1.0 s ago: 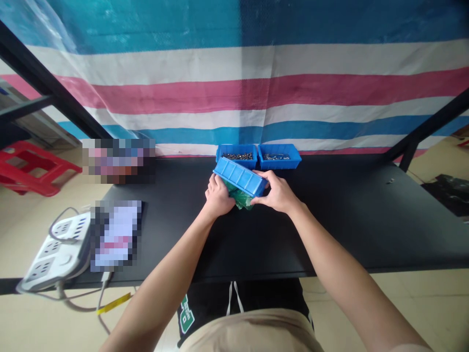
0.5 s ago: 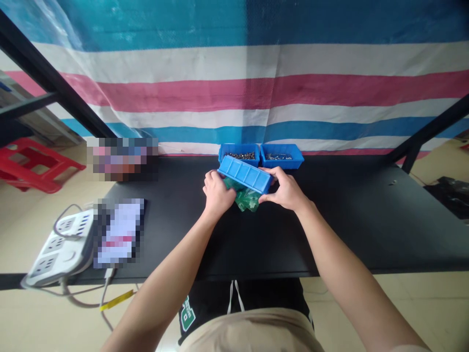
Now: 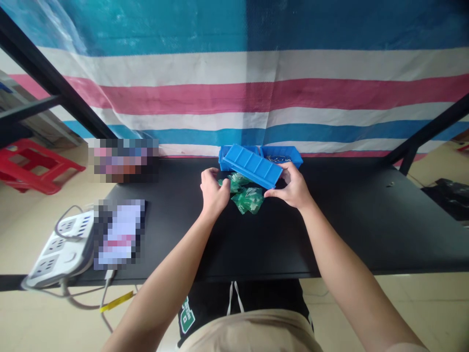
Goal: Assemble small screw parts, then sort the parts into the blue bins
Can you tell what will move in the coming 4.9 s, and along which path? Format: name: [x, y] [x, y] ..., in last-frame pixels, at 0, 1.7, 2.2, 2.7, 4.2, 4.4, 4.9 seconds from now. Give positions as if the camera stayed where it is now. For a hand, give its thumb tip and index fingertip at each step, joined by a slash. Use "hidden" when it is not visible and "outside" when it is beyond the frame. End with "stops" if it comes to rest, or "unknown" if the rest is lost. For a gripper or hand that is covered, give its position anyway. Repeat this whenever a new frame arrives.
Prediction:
blue plastic bin: [251, 166] [189, 163] [194, 169] [194, 162] stops
blue plastic bin: [225, 154] [225, 154] [225, 154] [225, 154] [225, 154] [225, 154] [241, 161]
left hand: [224, 181]/[219, 172] [167, 168]/[177, 175] [174, 168]/[179, 177] [194, 169]/[172, 159] [217, 171]/[219, 159] [227, 170]/[231, 158] [232, 171]/[236, 161]
right hand: [263, 196]/[273, 169] [278, 167]/[269, 168] [274, 170]/[265, 170] [273, 175]/[282, 157] [266, 186]/[271, 161] stops

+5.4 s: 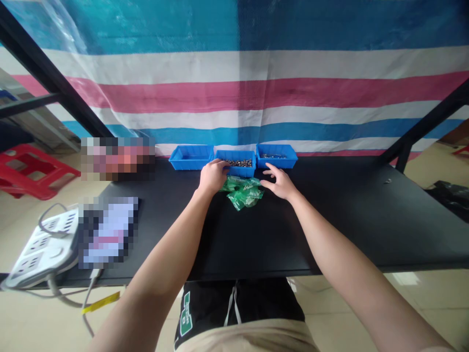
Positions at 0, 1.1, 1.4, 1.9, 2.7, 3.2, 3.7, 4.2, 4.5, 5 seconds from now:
blue plastic bin: [235, 163] [252, 160] [263, 160] [274, 153] [250, 168] [246, 170] [246, 173] [244, 174] stops
pile of small green bags: [243, 192] [243, 192] [243, 192] [241, 195] [208, 198] [206, 199] [205, 203] stops
small brass screws: [237, 163] [252, 162] [264, 162] [273, 155] [250, 168] [246, 169] [246, 171] [245, 172] [244, 174] [238, 181]
left hand: [226, 169]/[230, 166] [235, 166]/[241, 165] [239, 167]/[240, 154] [266, 202]/[260, 175] [231, 205]/[228, 183] [233, 193]/[224, 190] [231, 196]/[226, 185] [235, 194]/[222, 195] [230, 197]/[225, 193] [240, 192]/[232, 174]
right hand: [261, 183]/[263, 164] [276, 157]/[266, 160] [280, 157]/[274, 156] [290, 155]/[290, 154] [257, 172]/[269, 163] [251, 179]/[266, 164] [249, 185]/[264, 166] [248, 188]/[263, 160] [247, 189]/[262, 158] [244, 193]/[253, 163]

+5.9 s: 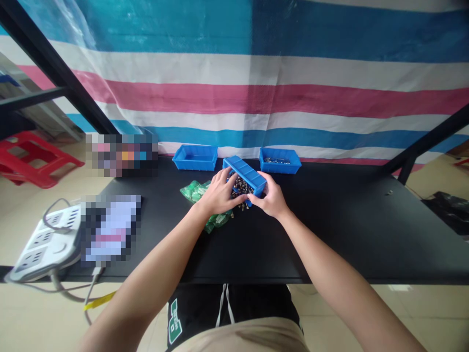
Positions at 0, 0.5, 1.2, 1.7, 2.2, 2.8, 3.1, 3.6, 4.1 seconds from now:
blue plastic bin: [244, 177] [243, 177] [241, 178] [240, 179] [237, 183] [237, 190] [237, 193] [239, 194] [242, 191]
small brass screws: [241, 188] [239, 192] [238, 195] [239, 197] hidden hidden hidden hidden [241, 201]
left hand: [248, 197]/[242, 173] [248, 203]/[244, 175] [248, 205]/[244, 179] [248, 206]/[245, 183] [248, 210]/[248, 189] [245, 210]/[251, 192] [246, 213]/[249, 197] [246, 213]/[253, 199] [245, 216]/[252, 194]
right hand: [248, 196]/[255, 172] [247, 197]/[253, 172] [246, 199]/[251, 172] [246, 199]/[251, 173] [246, 206]/[247, 179] [245, 216]/[245, 192] [246, 219]/[245, 193] [244, 220]/[236, 191] [248, 218]/[241, 190]

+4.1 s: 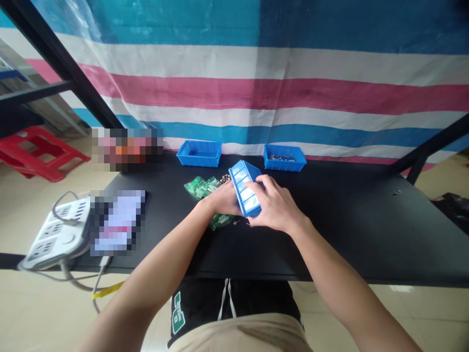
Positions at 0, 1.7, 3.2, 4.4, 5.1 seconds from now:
blue plastic bin: [246, 188] [242, 154] stops
blue plastic bin: [284, 158] [284, 158] [284, 158] [290, 163] [294, 167]
long silver screws: [282, 157] [282, 157] [282, 157] [290, 163] [295, 167]
left hand: [249, 212]/[256, 191] [225, 167]/[224, 163] [216, 170]/[211, 155] [246, 188]/[245, 183] [247, 203]/[246, 181]
right hand: [251, 215]/[246, 186] [247, 177]/[256, 154] [255, 171]/[255, 162] [308, 168]/[312, 168] [307, 169]/[308, 171]

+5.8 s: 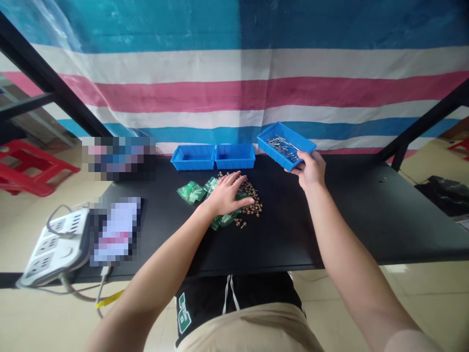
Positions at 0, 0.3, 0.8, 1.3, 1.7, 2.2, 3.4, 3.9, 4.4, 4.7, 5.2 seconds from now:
blue plastic bin: [286, 146] [259, 154] [232, 174] [231, 173] [248, 151] [288, 158] [274, 155] stops
long silver screws: [284, 150] [256, 158] [236, 183] [234, 189] [232, 194] [232, 194] [232, 194] [232, 194] [227, 191] [231, 195] [233, 196]
left hand: [253, 200]/[246, 176] [213, 164]/[215, 169] [235, 186]/[235, 183] [239, 190]/[239, 187] [237, 189]/[232, 195] [223, 175]/[221, 180] [222, 176]/[222, 177] [212, 171]/[213, 173] [225, 184]/[225, 178] [229, 188]/[229, 181] [233, 196]/[233, 189]
right hand: [298, 151]/[301, 149] [273, 162]/[278, 151] [242, 192]/[248, 169] [246, 191]/[245, 174] [257, 177]/[271, 154] [308, 151]/[308, 156] [283, 160]/[294, 149] [257, 230]/[249, 180] [246, 227]/[233, 180] [241, 221]/[232, 186] [243, 208]/[241, 197]

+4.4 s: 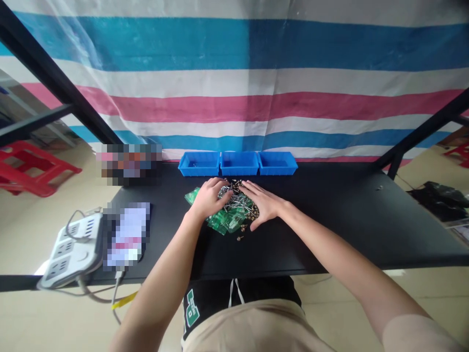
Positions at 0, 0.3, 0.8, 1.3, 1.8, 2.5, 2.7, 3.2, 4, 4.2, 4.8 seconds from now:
small brass screws: [249, 206] [248, 206] [251, 207] hidden hidden hidden hidden [218, 196] [226, 201] stops
long silver screws: [236, 200] [239, 204] [240, 204] [240, 204] [235, 203] [226, 187] [226, 187] [226, 187] [226, 187] [233, 197] [232, 200]
left hand: [232, 191]/[232, 186] [236, 195]/[235, 188] [239, 203]/[239, 196] [239, 202]/[239, 196] [235, 194]/[234, 191] [213, 176]/[218, 182] [213, 176]/[218, 179] [213, 176]/[217, 179] [213, 177]/[214, 180] [208, 175]/[210, 178] [225, 189]/[223, 183]
right hand: [252, 233]/[238, 187] [247, 227]/[237, 193] [248, 214]/[246, 203] [252, 206]/[253, 205] [255, 200]/[257, 206] [210, 199]/[216, 199] [208, 201]/[212, 200] [208, 207]/[209, 198] [258, 224]/[253, 186] [250, 220]/[242, 184] [241, 221]/[228, 186]

